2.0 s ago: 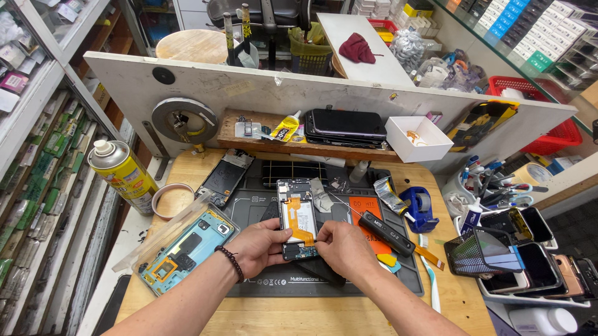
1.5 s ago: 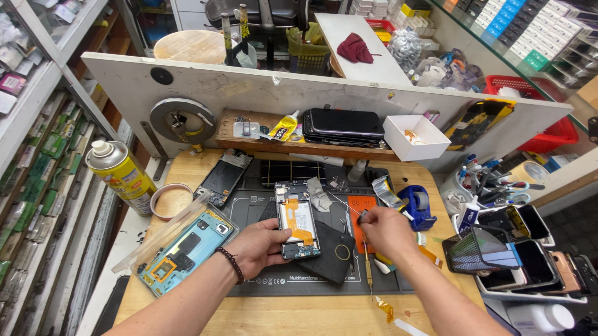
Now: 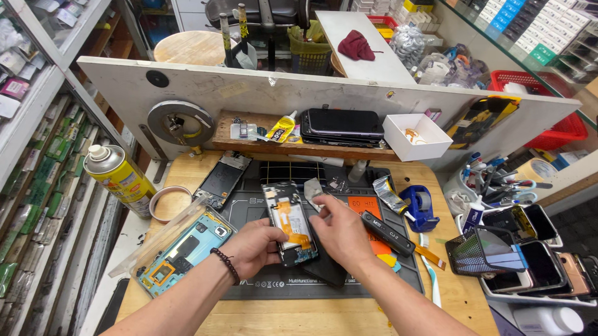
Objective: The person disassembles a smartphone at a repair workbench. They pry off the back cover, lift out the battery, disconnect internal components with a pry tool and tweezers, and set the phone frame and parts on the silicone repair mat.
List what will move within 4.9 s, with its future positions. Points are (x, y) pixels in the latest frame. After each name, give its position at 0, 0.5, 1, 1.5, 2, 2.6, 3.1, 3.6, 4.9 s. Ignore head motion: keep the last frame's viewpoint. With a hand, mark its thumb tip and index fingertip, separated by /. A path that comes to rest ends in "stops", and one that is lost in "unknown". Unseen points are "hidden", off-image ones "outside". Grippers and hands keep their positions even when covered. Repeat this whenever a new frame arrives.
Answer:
opened smartphone with orange flex cable: (291, 223) (289, 222) (290, 226) (293, 226) (292, 226) (289, 226) (294, 228) (399, 216) (318, 228)
left hand: (287, 235)/(292, 225) (284, 210)/(294, 213) (273, 198)/(294, 210) (291, 221)/(296, 219) (295, 223)/(298, 220) (293, 224)/(294, 220) (298, 226)/(300, 221) (403, 211)/(409, 207) (314, 218)/(322, 219)
right hand: (314, 219)/(316, 205) (376, 250)/(379, 245) (360, 262)/(359, 250) (357, 260)/(361, 254) (361, 256)/(362, 251) (357, 255)/(360, 251) (355, 243)/(358, 244) (428, 194)/(424, 196) (427, 177)/(425, 174)

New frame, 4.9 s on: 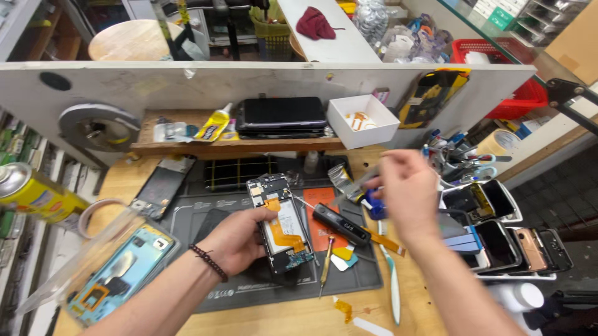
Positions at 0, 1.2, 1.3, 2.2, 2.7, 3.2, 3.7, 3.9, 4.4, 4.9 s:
opened smartphone with orange flex cable: (280, 224) (264, 228) (264, 228) (258, 229) (253, 223) (254, 210) (265, 241) (260, 234) (267, 230) (264, 232)
flat metal pry tool: (363, 181) (305, 203) (303, 203) (296, 196) (316, 193) (304, 219) (296, 186) (316, 176) (304, 202) (301, 200)
left hand: (274, 214)/(285, 213) (257, 227)/(261, 223) (257, 227)/(261, 224) (253, 228)/(258, 223) (245, 219)/(248, 217) (224, 198)/(240, 200) (260, 223)/(268, 230) (252, 221)/(260, 222) (258, 228)/(266, 215) (256, 227)/(262, 219)
right hand: (385, 161)/(384, 157) (296, 201)/(291, 202) (293, 200)/(287, 201) (283, 195)/(279, 197) (319, 181)/(307, 193) (308, 205)/(299, 219) (293, 179)/(288, 195) (317, 168)/(305, 178) (296, 201)/(292, 198) (286, 202)/(283, 202)

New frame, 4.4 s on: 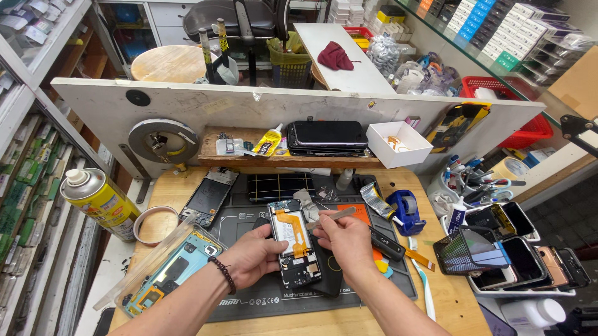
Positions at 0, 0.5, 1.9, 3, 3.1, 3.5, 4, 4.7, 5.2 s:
opened smartphone with orange flex cable: (294, 244) (292, 246) (293, 248) (304, 249) (300, 249) (283, 222) (271, 232) (298, 219) (295, 228)
flat metal pry tool: (331, 218) (328, 217) (323, 207) (327, 203) (322, 203) (341, 227) (334, 227) hidden hidden
left hand: (287, 242)/(293, 230) (285, 241)/(289, 233) (285, 239)/(294, 235) (293, 237)/(302, 232) (289, 236)/(298, 231) (267, 218)/(273, 219) (239, 242)/(246, 239) (260, 232)/(269, 233) (280, 255)/(284, 248)
right hand: (324, 216)/(319, 214) (315, 218)/(310, 217) (308, 208)/(304, 213) (308, 213)/(307, 216) (307, 213)/(305, 217) (328, 228)/(330, 235) (331, 232)/(335, 224) (325, 218)/(321, 219) (309, 227)/(306, 221)

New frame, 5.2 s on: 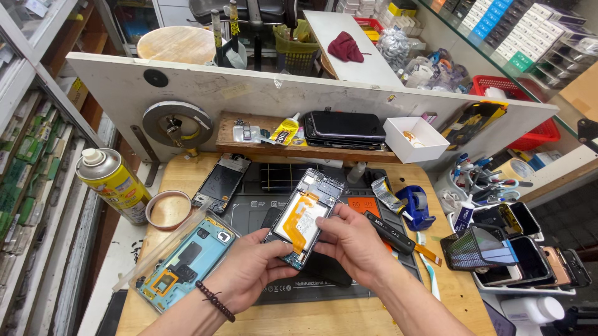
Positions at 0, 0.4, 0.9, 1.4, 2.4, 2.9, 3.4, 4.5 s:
opened smartphone with orange flex cable: (305, 218) (299, 222) (296, 221) (288, 231) (298, 234) (293, 223) (272, 221) (264, 216)
left hand: (289, 245)/(293, 238) (287, 248)/(288, 239) (285, 248)/(287, 239) (276, 211)/(279, 213) (285, 213)/(285, 214) (300, 224)/(303, 222) (253, 205)/(289, 210) (242, 193)/(290, 208)
right hand: (320, 218)/(316, 212) (315, 220)/(313, 216) (310, 219)/(306, 214) (302, 229)/(295, 216) (319, 208)/(311, 213) (306, 209)/(297, 210) (299, 217)/(297, 205) (310, 210)/(320, 181)

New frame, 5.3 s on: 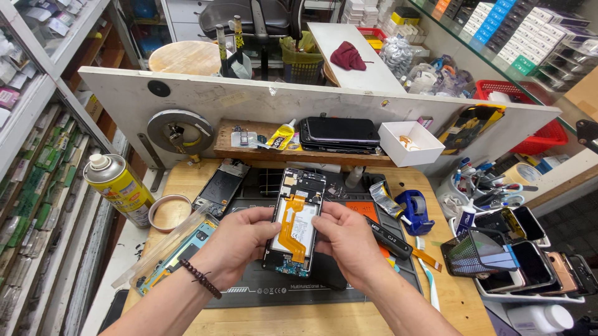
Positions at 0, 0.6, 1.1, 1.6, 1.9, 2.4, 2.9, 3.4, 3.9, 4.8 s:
opened smartphone with orange flex cable: (295, 222) (227, 244) (198, 249) (260, 218) (285, 217) (293, 211) stops
left hand: (278, 226)/(285, 218) (236, 271)/(203, 230) (204, 275)/(180, 242) (260, 252)/(236, 202) (256, 235)/(270, 228) (263, 229)/(279, 220) (263, 226)/(277, 217) (265, 228)/(278, 220) (271, 230)/(282, 225) (274, 222)/(285, 221)
right hand: (313, 218)/(305, 208) (286, 249)/(283, 247) (291, 255)/(288, 254) (267, 223)/(261, 224) (304, 205)/(295, 206) (312, 197)/(302, 197) (302, 211)/(291, 207) (302, 212)/(292, 211) stops

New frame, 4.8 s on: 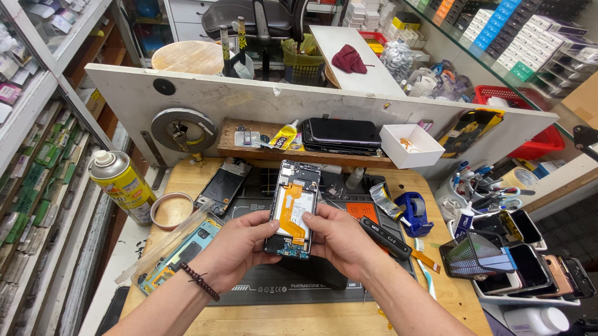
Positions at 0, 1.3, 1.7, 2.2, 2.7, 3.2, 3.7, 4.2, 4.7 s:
opened smartphone with orange flex cable: (293, 209) (300, 235) (304, 239) (298, 236) (294, 235) (292, 234) (296, 237) stops
black rectangular foam pad: (313, 267) (313, 267) (318, 257) (309, 252) stops
left hand: (275, 222)/(286, 221) (273, 256)/(281, 215) (279, 269)/(282, 219) (283, 273)/(268, 219) (277, 270)/(264, 223) (277, 271)/(259, 224) (282, 275)/(265, 222) (278, 269)/(264, 244) (278, 269)/(266, 224)
right hand: (306, 214)/(295, 211) (349, 249)/(351, 257) (343, 263)/(351, 240) (339, 249)/(342, 227) (334, 248)/(336, 227) (332, 246)/(334, 225) (338, 246)/(339, 226) (342, 249)/(343, 229) (368, 247)/(375, 240)

